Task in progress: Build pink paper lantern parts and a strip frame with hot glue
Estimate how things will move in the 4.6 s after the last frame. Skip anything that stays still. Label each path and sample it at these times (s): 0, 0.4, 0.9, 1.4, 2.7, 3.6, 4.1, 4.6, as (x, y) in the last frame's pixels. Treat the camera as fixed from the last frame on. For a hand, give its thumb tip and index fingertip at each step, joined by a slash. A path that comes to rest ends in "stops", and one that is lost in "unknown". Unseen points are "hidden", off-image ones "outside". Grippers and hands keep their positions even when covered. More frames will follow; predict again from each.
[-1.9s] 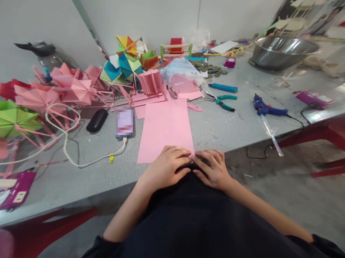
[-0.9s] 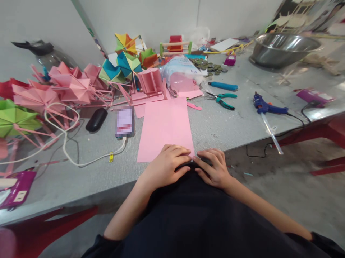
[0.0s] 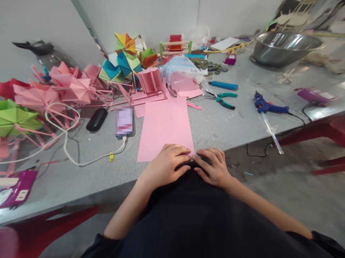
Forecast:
pink paper sheet: (165, 128) (165, 128) (165, 128) (165, 128) (174, 133) (138, 116) (174, 102) (156, 125)
left hand: (189, 167)/(193, 161) (189, 167)/(193, 161) (189, 168)/(193, 162) (188, 164)/(191, 162) (189, 170)/(193, 181) (174, 141)/(170, 140) (178, 143)/(176, 148) (179, 146)/(171, 140)
right hand: (197, 166)/(190, 156) (196, 168)/(193, 155) (198, 167)/(192, 159) (204, 168)/(197, 164) (196, 161)/(201, 170) (185, 140)/(187, 147) (187, 126)/(196, 112) (176, 126)/(178, 110)

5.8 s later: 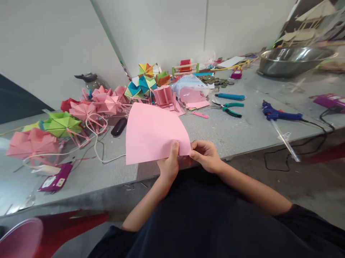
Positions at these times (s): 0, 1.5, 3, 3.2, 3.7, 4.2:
pink paper sheet: (155, 134) (165, 137) (157, 142) stops
left hand: (175, 142)/(173, 144) (179, 143)/(178, 145) (179, 143)/(179, 148) stops
right hand: (188, 155)/(190, 157) (187, 150)/(187, 156) (185, 146)/(185, 153) stops

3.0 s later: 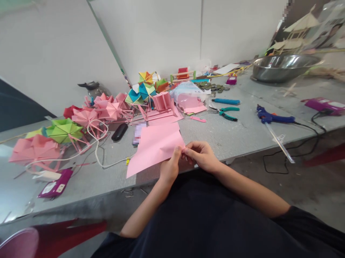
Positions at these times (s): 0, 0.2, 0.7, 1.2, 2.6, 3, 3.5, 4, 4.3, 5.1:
pink paper sheet: (156, 146) (156, 146) (156, 146) (157, 146) (157, 146) (157, 147) (158, 145) (160, 147) (168, 146) (177, 152)
left hand: (178, 147)/(178, 151) (178, 147)/(176, 151) (178, 147)/(177, 152) (179, 147)/(178, 152) (178, 146)/(181, 152) (179, 147)/(179, 148) (176, 146)/(176, 148) (177, 146)/(179, 149) (205, 168)/(204, 162) (147, 133)/(146, 126)
right hand: (183, 150)/(183, 157) (183, 150)/(183, 157) (182, 150)/(182, 157) (183, 150)/(184, 157) (186, 146)/(186, 152) (184, 149)/(186, 154) (185, 149)/(186, 154) (187, 148)/(190, 153) (201, 139)/(202, 148) (206, 139)/(207, 147)

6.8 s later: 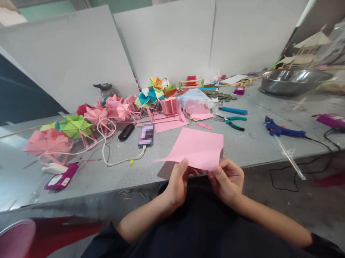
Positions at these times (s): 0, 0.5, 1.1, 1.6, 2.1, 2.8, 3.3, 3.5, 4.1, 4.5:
pink paper sheet: (196, 149) (177, 152) (173, 154) stops
left hand: (188, 158)/(197, 163) (189, 155)/(190, 161) (190, 155)/(190, 154) (192, 155)/(192, 155) (195, 156)/(197, 155) (191, 156)/(195, 156) (193, 157)/(196, 153) (192, 156)/(195, 152) (192, 156)/(195, 154) (191, 156)/(192, 155)
right hand: (214, 167)/(215, 174) (205, 164)/(206, 172) (201, 157)/(204, 163) (202, 155)/(205, 162) (203, 155)/(204, 161) (202, 154)/(203, 160) (201, 155)/(203, 159) (201, 154)/(203, 158) (200, 154)/(199, 156) (200, 154)/(199, 158)

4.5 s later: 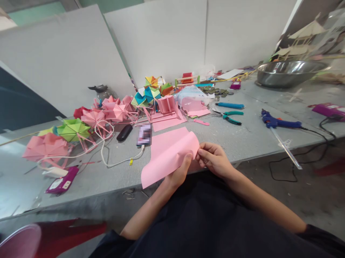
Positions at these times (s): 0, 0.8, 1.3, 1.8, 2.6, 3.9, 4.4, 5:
left hand: (188, 153)/(190, 152) (190, 153)/(194, 161) (189, 154)/(189, 155) (189, 154)/(190, 150) (195, 156)/(192, 149) (191, 156)/(191, 154) (189, 156)/(189, 167) (189, 157)/(189, 155)
right hand: (197, 150)/(196, 154) (198, 151)/(196, 157) (198, 150)/(196, 156) (199, 151)/(197, 155) (197, 150)/(201, 156) (190, 154)/(194, 159) (189, 153)/(192, 158) (192, 152)/(193, 158)

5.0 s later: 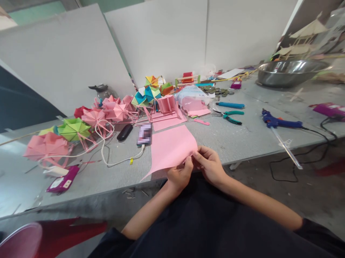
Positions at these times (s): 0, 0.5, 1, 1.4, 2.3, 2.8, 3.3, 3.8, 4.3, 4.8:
pink paper sheet: (171, 148) (170, 149) (168, 150) (168, 150) (196, 141) (196, 141) (210, 141) (192, 142) (195, 142) (203, 145)
left hand: (189, 157)/(190, 154) (190, 155)/(188, 152) (192, 158)/(192, 155) (193, 157)/(193, 156) (192, 154)/(190, 156) (187, 152)/(189, 157) (181, 150)/(180, 157) (169, 150)/(163, 142) (144, 135)/(144, 130) (142, 134)/(147, 131)
right hand: (193, 151)/(193, 158) (193, 150)/(196, 157) (194, 153)/(197, 159) (194, 154)/(193, 158) (194, 152)/(194, 154) (196, 153)/(196, 153) (208, 155)/(210, 158) (210, 148)/(214, 156) (207, 139)/(216, 148) (214, 141)/(220, 147)

